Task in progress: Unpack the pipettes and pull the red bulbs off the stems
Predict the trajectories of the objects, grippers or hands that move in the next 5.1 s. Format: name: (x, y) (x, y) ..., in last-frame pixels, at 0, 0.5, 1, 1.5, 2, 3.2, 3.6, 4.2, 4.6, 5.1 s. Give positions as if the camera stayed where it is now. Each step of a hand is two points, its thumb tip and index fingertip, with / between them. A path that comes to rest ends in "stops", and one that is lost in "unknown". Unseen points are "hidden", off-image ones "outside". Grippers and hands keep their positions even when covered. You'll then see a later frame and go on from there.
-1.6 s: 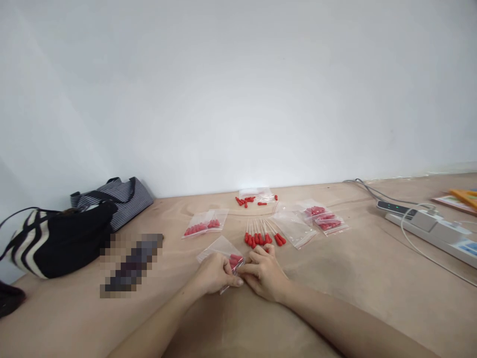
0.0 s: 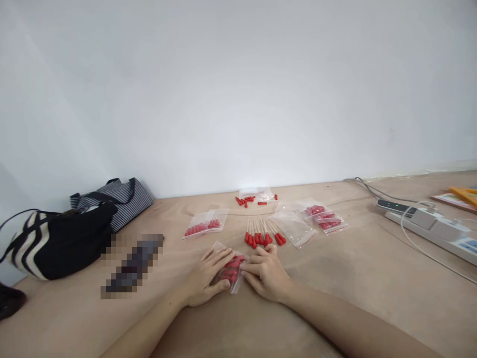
clear zip bag: (225, 266) (227, 265) (229, 267) (229, 268) (230, 268) stops
bunch of red-bulb pipettes: (229, 276) (233, 271) (235, 273) (242, 274) (249, 274) (287, 233) (281, 237) (278, 238) (275, 238) (280, 238)
right hand: (245, 274)/(241, 276) (251, 268)/(236, 269) (242, 273)/(241, 272) (243, 283)/(244, 278) (245, 286)/(243, 279) (283, 234)/(284, 230) (277, 236)/(278, 238) (280, 242)/(277, 240) (280, 246)/(274, 244) (247, 275)/(249, 269)

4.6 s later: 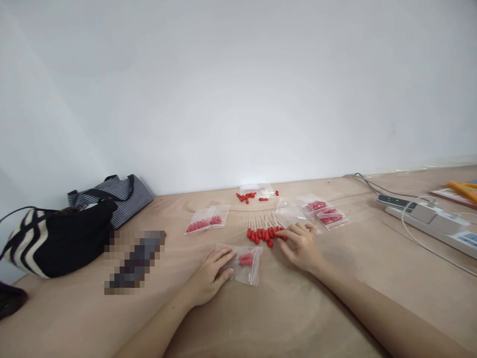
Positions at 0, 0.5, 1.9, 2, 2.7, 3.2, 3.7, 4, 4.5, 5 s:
clear zip bag: (239, 263) (237, 262) (229, 264) (227, 263) (209, 247) (208, 238) stops
clear zip bag: (198, 221) (198, 221) (198, 221) (198, 221) (198, 221) (198, 221) (198, 220) (193, 233) (238, 278) (241, 277)
bunch of red-bulb pipettes: (247, 260) (247, 258) (290, 227) (291, 226) (303, 218) stops
bunch of red-bulb pipettes: (192, 227) (192, 227) (192, 227) (192, 227) (192, 227) (192, 227) (210, 248) (223, 264) (249, 295) (252, 291)
bunch of red-bulb pipettes: (202, 224) (202, 224) (202, 224) (202, 224) (202, 224) (202, 224) (201, 224) (214, 239) (254, 285) (255, 280)
left hand: (231, 270)/(237, 254) (233, 271)/(239, 253) (235, 270)/(242, 255) (238, 275)/(245, 257) (219, 253)/(224, 241) (214, 241)/(220, 234) (197, 228)/(201, 226) (188, 241)/(200, 237) (263, 272)/(255, 280) (263, 257)/(253, 270)
right hand: (282, 241)/(276, 239) (250, 269)/(252, 264) unknown

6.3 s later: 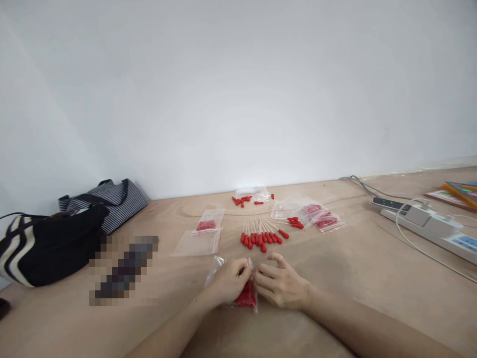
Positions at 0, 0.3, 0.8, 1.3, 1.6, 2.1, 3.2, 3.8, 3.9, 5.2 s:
bunch of red-bulb pipettes: (295, 223) (295, 223) (295, 223) (295, 223) (295, 223) (295, 223) (295, 223) (287, 228) (285, 229) (289, 236)
bunch of red-bulb pipettes: (246, 299) (247, 288) (248, 295) (246, 291) (246, 287) (250, 280) (264, 271) (288, 224) (280, 228) (281, 236)
bunch of red-bulb pipettes: (247, 287) (243, 277) (243, 276) (244, 277) (243, 276) (243, 273) stops
left hand: (253, 265)/(245, 280) (246, 261)/(238, 276) (244, 310)/(245, 265) (244, 308)/(245, 267) (244, 303)/(245, 267) (244, 300)/(245, 267) (242, 295)/(244, 266) (238, 294)/(241, 265) stops
right hand: (258, 284)/(261, 290) (260, 275)/(264, 281) (259, 279)/(253, 282) (253, 301)/(250, 280) (251, 302)/(246, 280) (257, 289)/(255, 280) (260, 281)/(253, 274) (285, 223)/(284, 223) (277, 228)/(274, 226) (288, 224)/(286, 225)

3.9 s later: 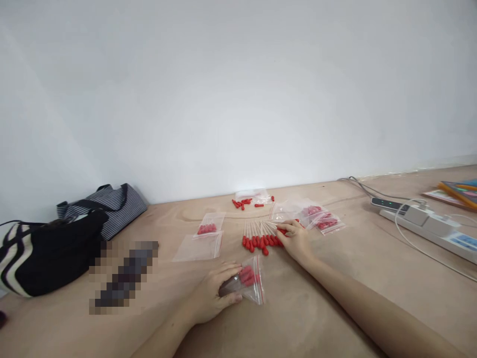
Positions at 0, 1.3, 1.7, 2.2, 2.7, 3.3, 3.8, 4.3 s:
bunch of red-bulb pipettes: (247, 275) (248, 275) (247, 275) (248, 275) (253, 275) (276, 260) (277, 268) (291, 265)
right hand: (279, 230)/(275, 229) (290, 226)/(287, 227) (271, 263)/(269, 266) (252, 289)/(248, 275) (253, 287)/(252, 277) (273, 264)/(271, 259) (272, 290)/(269, 269) (288, 275)/(294, 276)

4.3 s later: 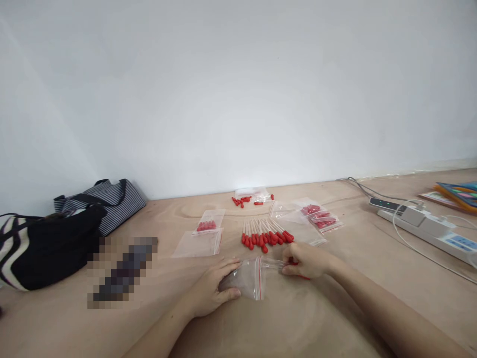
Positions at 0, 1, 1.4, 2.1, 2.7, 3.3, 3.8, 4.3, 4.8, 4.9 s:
clear zip bag: (198, 243) (198, 243) (198, 243) (198, 243) (198, 243) (198, 243) (189, 249) (193, 243) (196, 242) hidden
clear zip bag: (241, 278) (231, 283) (201, 266) (191, 249) (191, 249) (191, 249) (194, 246) (198, 241) (199, 240) hidden
clear zip bag: (209, 221) (209, 221) (209, 221) (210, 224) (215, 216) (226, 268) (229, 273) stops
bunch of empty clear zip bags: (300, 226) (300, 226) (300, 226) (300, 226) (301, 225) (295, 217) (293, 211) (242, 202) (199, 237) (198, 236)
bunch of red-bulb pipettes: (288, 263) (281, 234) stops
left hand: (240, 294)/(243, 265) (226, 282)/(222, 263) (201, 257)/(198, 250) (204, 225)/(198, 226) (212, 208)/(211, 207) (224, 262)/(217, 259) (199, 264)/(200, 248) (201, 244)/(201, 232) (207, 252)/(204, 238) (208, 247)/(204, 235)
right hand: (286, 272)/(292, 273) (274, 227)/(278, 231) (273, 225)/(272, 223) (279, 222)/(278, 225) (305, 232)/(312, 234) (299, 212)/(301, 213) (305, 202)/(304, 197) (254, 203)/(254, 207) (248, 229)/(247, 231) (265, 236)/(265, 241)

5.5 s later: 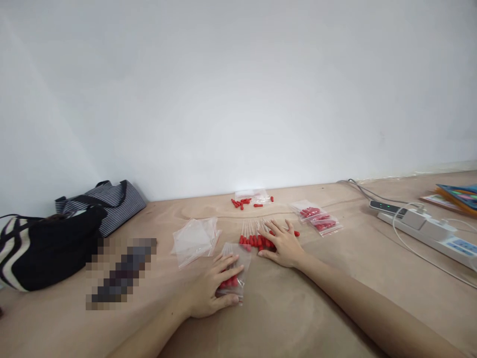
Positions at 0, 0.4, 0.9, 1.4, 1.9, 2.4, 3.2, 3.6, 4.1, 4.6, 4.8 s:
clear zip bag: (230, 273) (229, 278) (239, 284) (235, 279) (239, 280) (237, 286) (238, 286) (238, 288) (239, 290) (240, 294) (245, 295)
left hand: (237, 302)/(244, 268) (237, 296)/(236, 263) (257, 318)/(252, 272) (264, 300)/(253, 264) (254, 269)/(265, 265) (258, 267)/(257, 275) (257, 269)/(258, 279) (254, 268)/(256, 280) (257, 270)/(257, 278) (253, 269)/(260, 276) (249, 277)/(258, 265)
right hand: (261, 255)/(258, 231) (266, 258)/(262, 249) (269, 295)/(269, 280) (262, 281)/(268, 283) (266, 283)/(269, 287) (270, 276)/(263, 274) (269, 274)/(266, 283) (270, 273)/(265, 276) (267, 277)/(269, 284) (270, 274)/(271, 282) (274, 276)/(274, 282)

